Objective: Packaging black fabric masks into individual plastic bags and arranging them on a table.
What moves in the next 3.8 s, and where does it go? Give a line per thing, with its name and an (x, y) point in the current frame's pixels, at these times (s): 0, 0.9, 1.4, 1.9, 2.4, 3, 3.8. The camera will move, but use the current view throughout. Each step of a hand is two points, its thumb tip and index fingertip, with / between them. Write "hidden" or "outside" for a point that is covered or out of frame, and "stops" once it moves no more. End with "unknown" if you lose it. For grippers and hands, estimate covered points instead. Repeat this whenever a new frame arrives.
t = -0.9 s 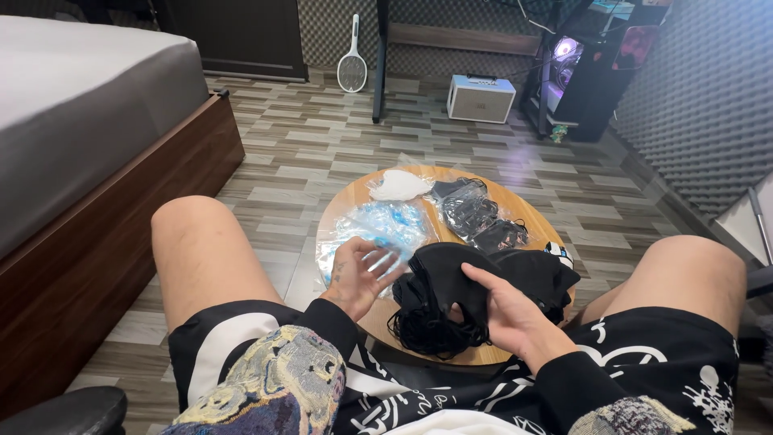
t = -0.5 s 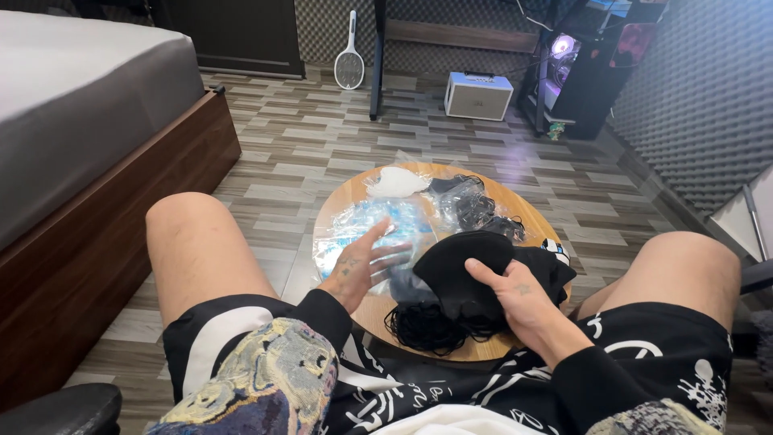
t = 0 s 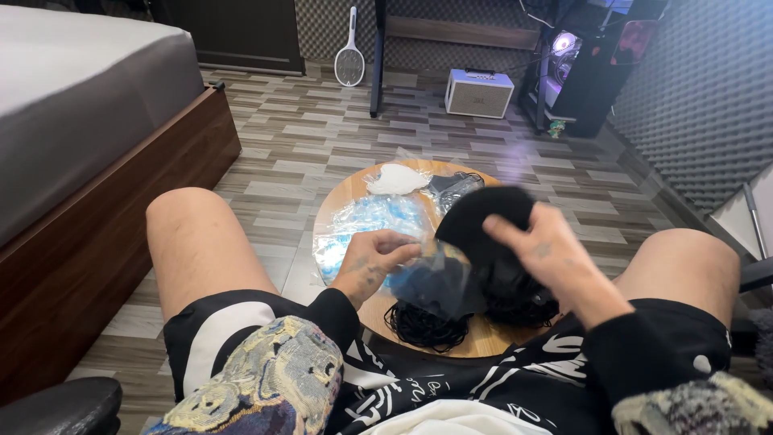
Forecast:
black fabric mask: (486, 225) (485, 249) (454, 250) (460, 240) (454, 237) (423, 228) (505, 203)
clear plastic bag: (429, 280) (439, 292) (442, 264) (448, 244) (456, 246) (430, 230) (505, 201)
left hand: (426, 248)/(419, 243) (453, 258)/(451, 252) (482, 220)/(449, 183) (448, 235)/(428, 222) (469, 238)/(451, 234) (421, 216)/(411, 224) (500, 234)/(489, 228)
right hand: (479, 220)/(486, 215) (475, 254)/(475, 245) (469, 256)/(469, 254) (481, 229)/(477, 228) (471, 236)/(472, 240) (503, 228)/(494, 245) (528, 218)/(527, 225)

